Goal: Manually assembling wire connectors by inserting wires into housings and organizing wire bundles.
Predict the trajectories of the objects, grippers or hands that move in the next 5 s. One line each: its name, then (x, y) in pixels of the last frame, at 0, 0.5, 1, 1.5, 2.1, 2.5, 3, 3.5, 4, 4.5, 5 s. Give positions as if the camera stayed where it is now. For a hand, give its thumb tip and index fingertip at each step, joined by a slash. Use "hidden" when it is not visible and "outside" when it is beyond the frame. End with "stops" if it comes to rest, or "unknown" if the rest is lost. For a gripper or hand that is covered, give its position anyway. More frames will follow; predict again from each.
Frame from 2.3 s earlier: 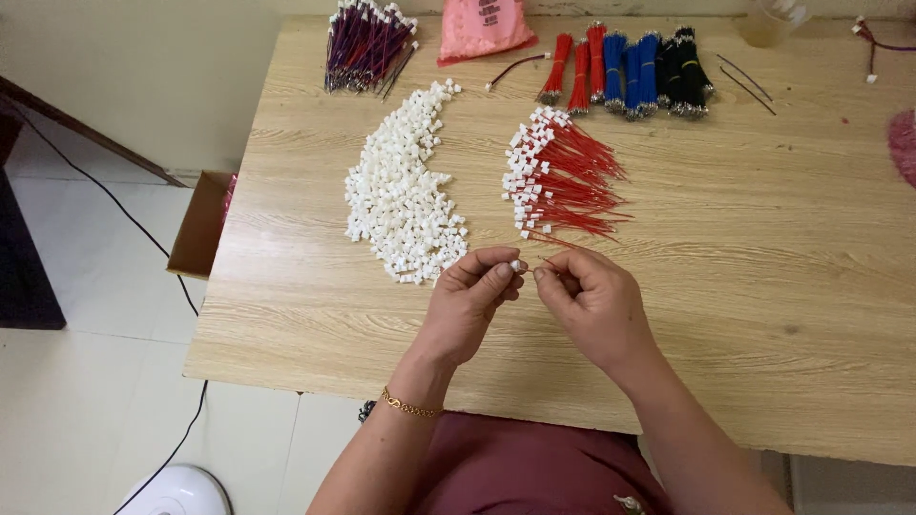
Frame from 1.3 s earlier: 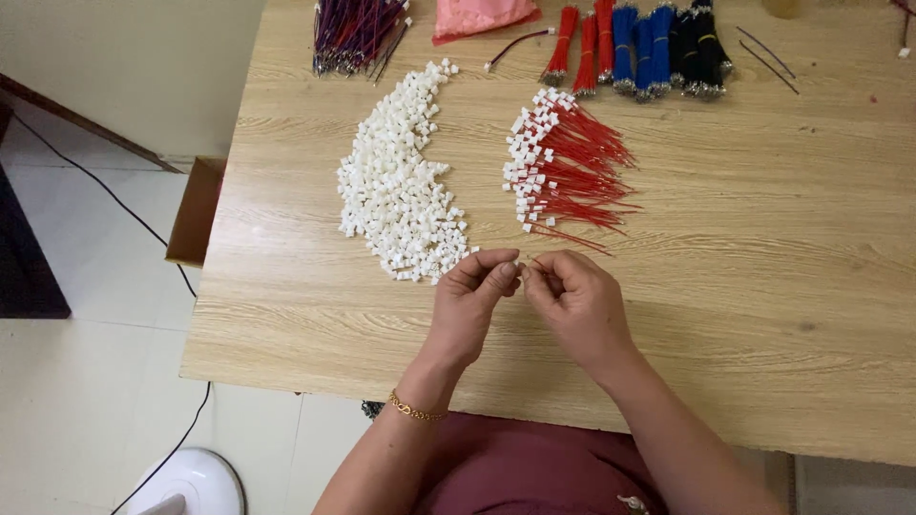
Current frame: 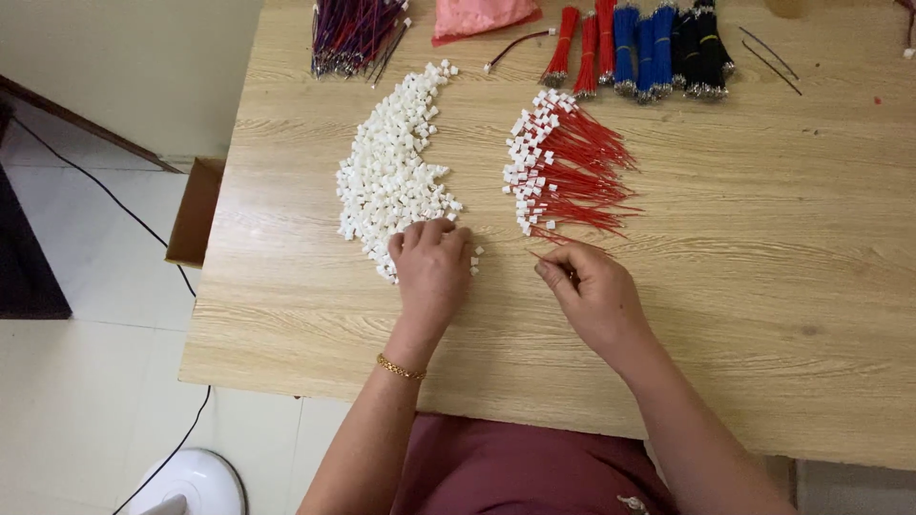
white connector housing: hidden hidden (512, 267) (516, 270) (521, 271) (527, 241) (520, 236) stops
red wire with crimped end: (538, 257) (536, 267) (530, 276) (532, 278) (529, 275) (553, 243) (558, 242) (563, 242) stops
left hand: (466, 242)/(466, 239) (497, 250)/(499, 246) (500, 265)/(515, 259) (508, 263)/(523, 260) (512, 266)/(525, 261) (461, 230)/(467, 218) (477, 259)/(473, 256) (471, 256)/(481, 249) (505, 256)/(500, 235) (480, 211)/(473, 179) (452, 245)/(417, 206)
right hand: (542, 261)/(543, 260) (541, 278)/(540, 271) (535, 284)/(536, 279) (539, 286)/(540, 287) (532, 282)/(535, 283) (545, 250)/(547, 245) (537, 244)/(548, 211) (539, 215)/(549, 192) (626, 202)/(637, 186) (618, 202)/(630, 184) (659, 86)/(661, 72)

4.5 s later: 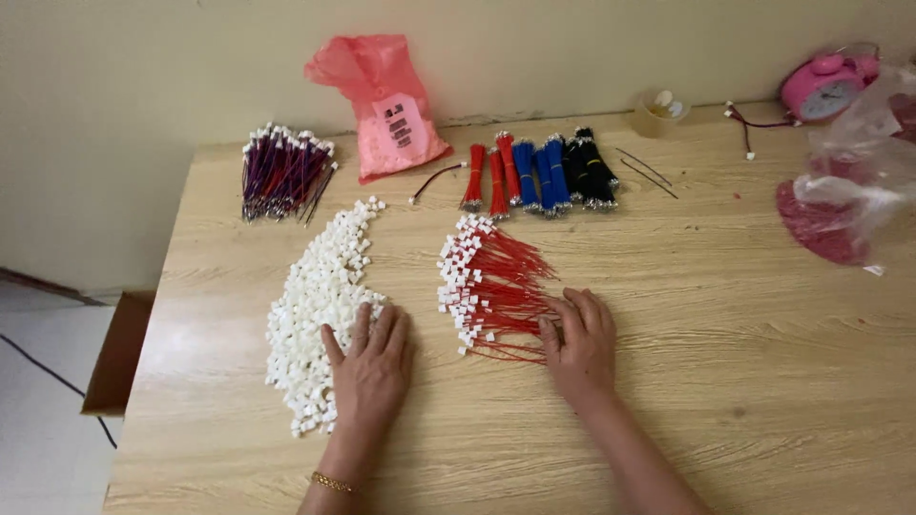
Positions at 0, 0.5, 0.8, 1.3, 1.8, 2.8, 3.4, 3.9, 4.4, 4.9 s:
large bundle of blue wires: (544, 179) (544, 179) (540, 169) (536, 169) (459, 363) (461, 399) stops
yellow rubber band: hidden hidden hidden (532, 160) (433, 389) (450, 424) stops
left hand: (415, 344)/(406, 312) (392, 383)/(350, 351) (378, 384)/(328, 356) (386, 356)/(345, 323) (434, 402)/(435, 367) (441, 434)/(469, 413) (436, 431)/(462, 406) (438, 444)/(459, 406) (442, 448)/(459, 406) (443, 444)/(447, 399)
right hand: (543, 320)/(550, 302) (556, 218)/(556, 206) (511, 197)/(536, 183) (545, 187)/(538, 179) (483, 389)/(465, 352) (461, 426)/(473, 435) (457, 438)/(457, 441) (457, 443)/(453, 452) (459, 438)/(473, 447) (479, 459)/(486, 461)

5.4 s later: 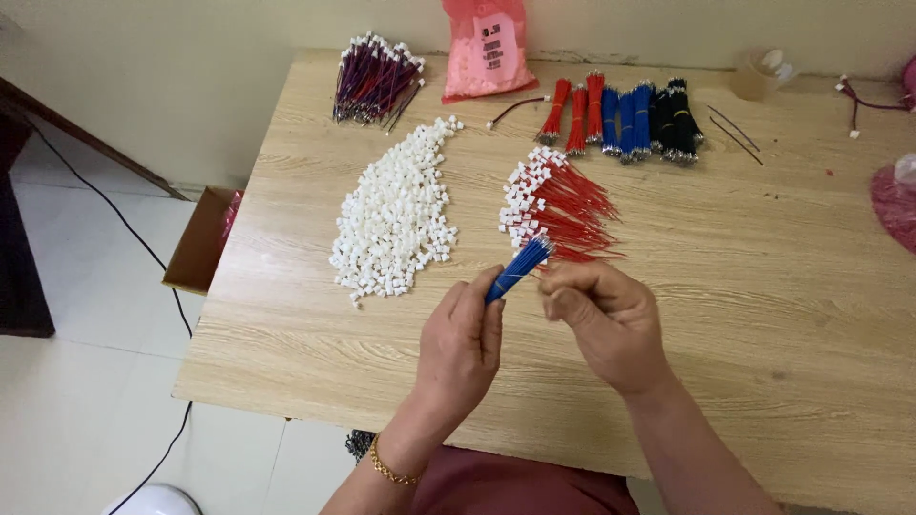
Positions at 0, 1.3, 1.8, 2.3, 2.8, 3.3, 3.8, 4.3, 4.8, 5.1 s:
large bundle of blue wires: (502, 285) (503, 315) (490, 283) (532, 319) (515, 314) (512, 310) (515, 262) (500, 303) (506, 294) (509, 297)
yellow rubber band: (508, 285) (502, 316) (493, 285) (616, 239) hidden hidden hidden hidden hidden hidden
left hand: (496, 301)/(502, 269) (488, 333)/(509, 305) (478, 299)/(496, 281) (512, 334)/(538, 319) (501, 329)/(517, 313) (497, 323)/(508, 311) (514, 269)/(501, 228) (469, 258)/(467, 233) (471, 282)/(472, 268) (472, 289)/(470, 272)
right hand: (546, 294)/(539, 282) (563, 277)/(544, 240) (510, 314)/(497, 288) (623, 237)/(609, 232) (743, 113)/(755, 114) (779, 37)/(776, 42) (514, 265)/(505, 230) (502, 320)/(500, 323) (505, 305)/(509, 318) (507, 313)/(509, 324)

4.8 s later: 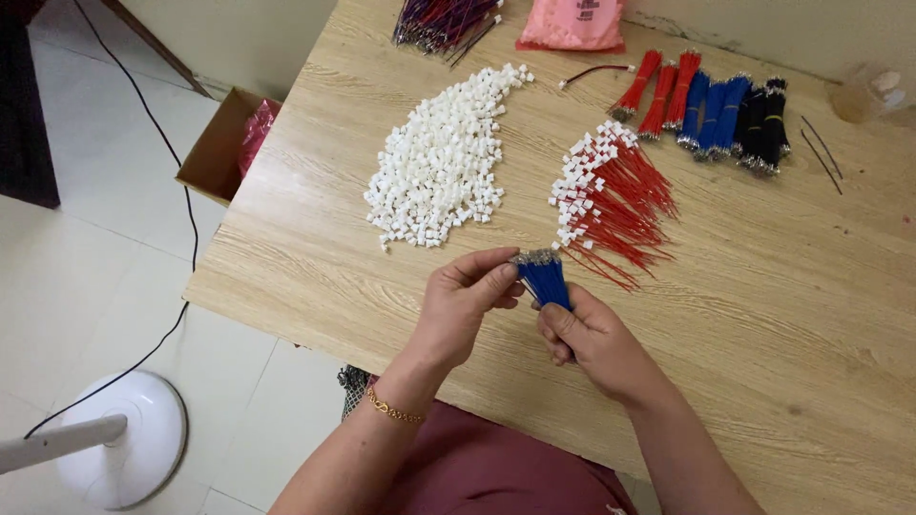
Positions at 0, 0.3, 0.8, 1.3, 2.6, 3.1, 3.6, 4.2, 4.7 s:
large bundle of blue wires: (548, 292) (552, 299) (539, 310) (534, 308) (529, 310) (530, 310) (536, 307) (553, 302) (577, 297)
small bunch of blue wires: hidden hidden hidden hidden hidden hidden (507, 294) (512, 299) (532, 323)
left hand: (513, 270)/(515, 253) (515, 280)/(515, 259) (513, 294)/(503, 268) (506, 294)/(491, 261) (506, 291)/(498, 270) (506, 295)/(496, 259) (539, 301)/(536, 305) (533, 297)/(534, 299) (527, 299)/(533, 306)
right hand: (546, 304)/(546, 318) (548, 315)/(546, 325) (540, 329)/(536, 335) (536, 329)/(533, 331) (533, 331)/(532, 344) (531, 331)/(520, 331) (535, 313)/(528, 340) (543, 310)/(537, 322) (559, 299)/(549, 322)

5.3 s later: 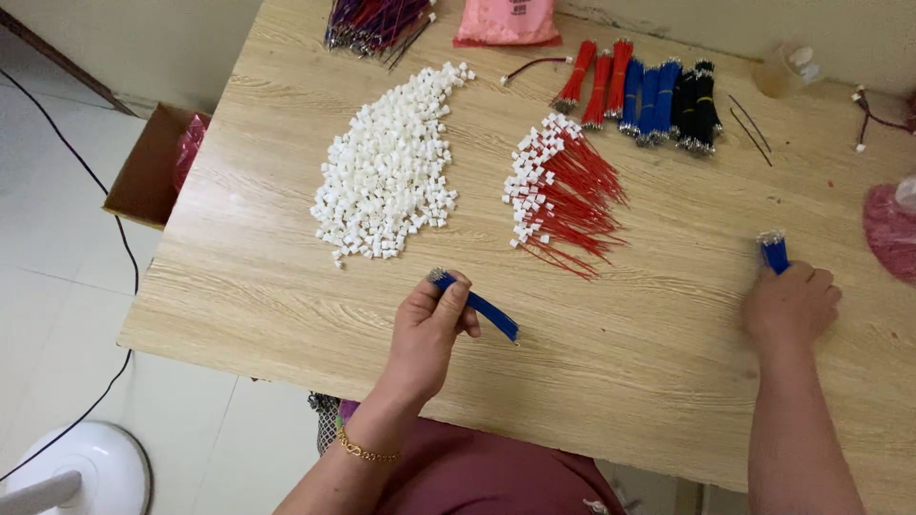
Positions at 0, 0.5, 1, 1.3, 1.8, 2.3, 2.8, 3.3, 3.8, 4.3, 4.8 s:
small bunch of blue wires: (477, 303) (523, 304) (502, 333) (504, 350) (565, 310) (575, 308) (557, 312) (565, 322) (559, 329) (563, 326) (555, 328)
white connector housing: (514, 243) (514, 243) (514, 243) (514, 243) (514, 243) (521, 245) (506, 304) (515, 311) (508, 316) stops
red wire with crimped end: (552, 262) (552, 262) (552, 262) (552, 262) (552, 262) (545, 269) (524, 307) (526, 312) (518, 318) (521, 320) hidden
left hand: (462, 286)/(468, 288) (516, 289)/(521, 291) (503, 333)/(494, 296) (457, 320)/(488, 281) (506, 262)/(508, 244) (521, 250)/(523, 244) (507, 300)/(515, 292) (511, 312)/(519, 303) stops
right hand: (768, 269)/(797, 274) (556, 302)/(544, 268) (508, 336)/(488, 347) (502, 351)/(492, 350) (554, 304)/(547, 314) (564, 277)/(566, 289) (540, 301)/(538, 301) (535, 314)/(543, 315) (538, 326)/(544, 323) stops

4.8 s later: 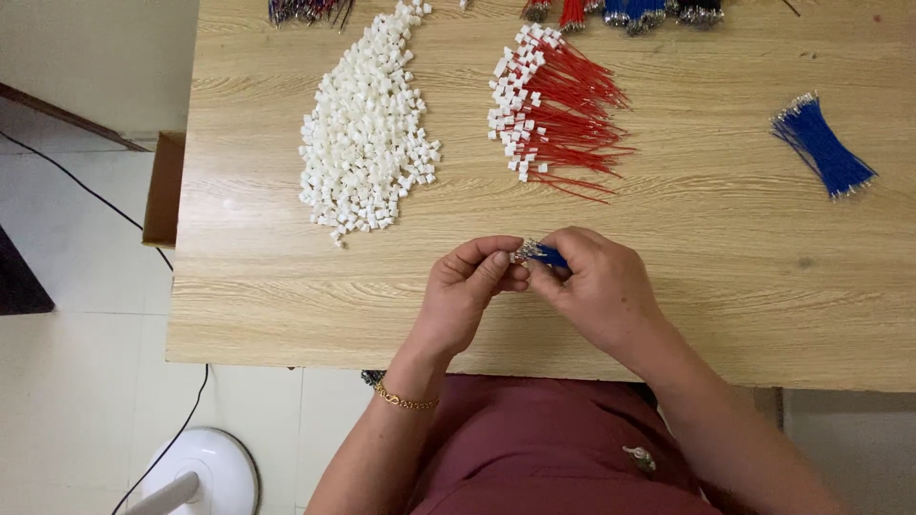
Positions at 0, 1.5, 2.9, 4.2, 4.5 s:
small bunch of blue wires: (554, 257) (608, 216) (571, 236) (550, 247) (613, 199)
red wire with white connector: (575, 182) (553, 179) (532, 247) (520, 240) (548, 253)
single blue wire: (538, 256) (552, 276) stops
left hand: (503, 255)/(517, 245) (526, 175)/(529, 163) (508, 237)/(517, 228) (511, 241)/(516, 233) (505, 235)/(507, 224)
right hand: (533, 260)/(543, 253) (589, 195)/(594, 214) (543, 238)/(545, 231) (527, 247)/(538, 243) (591, 193)/(591, 201)

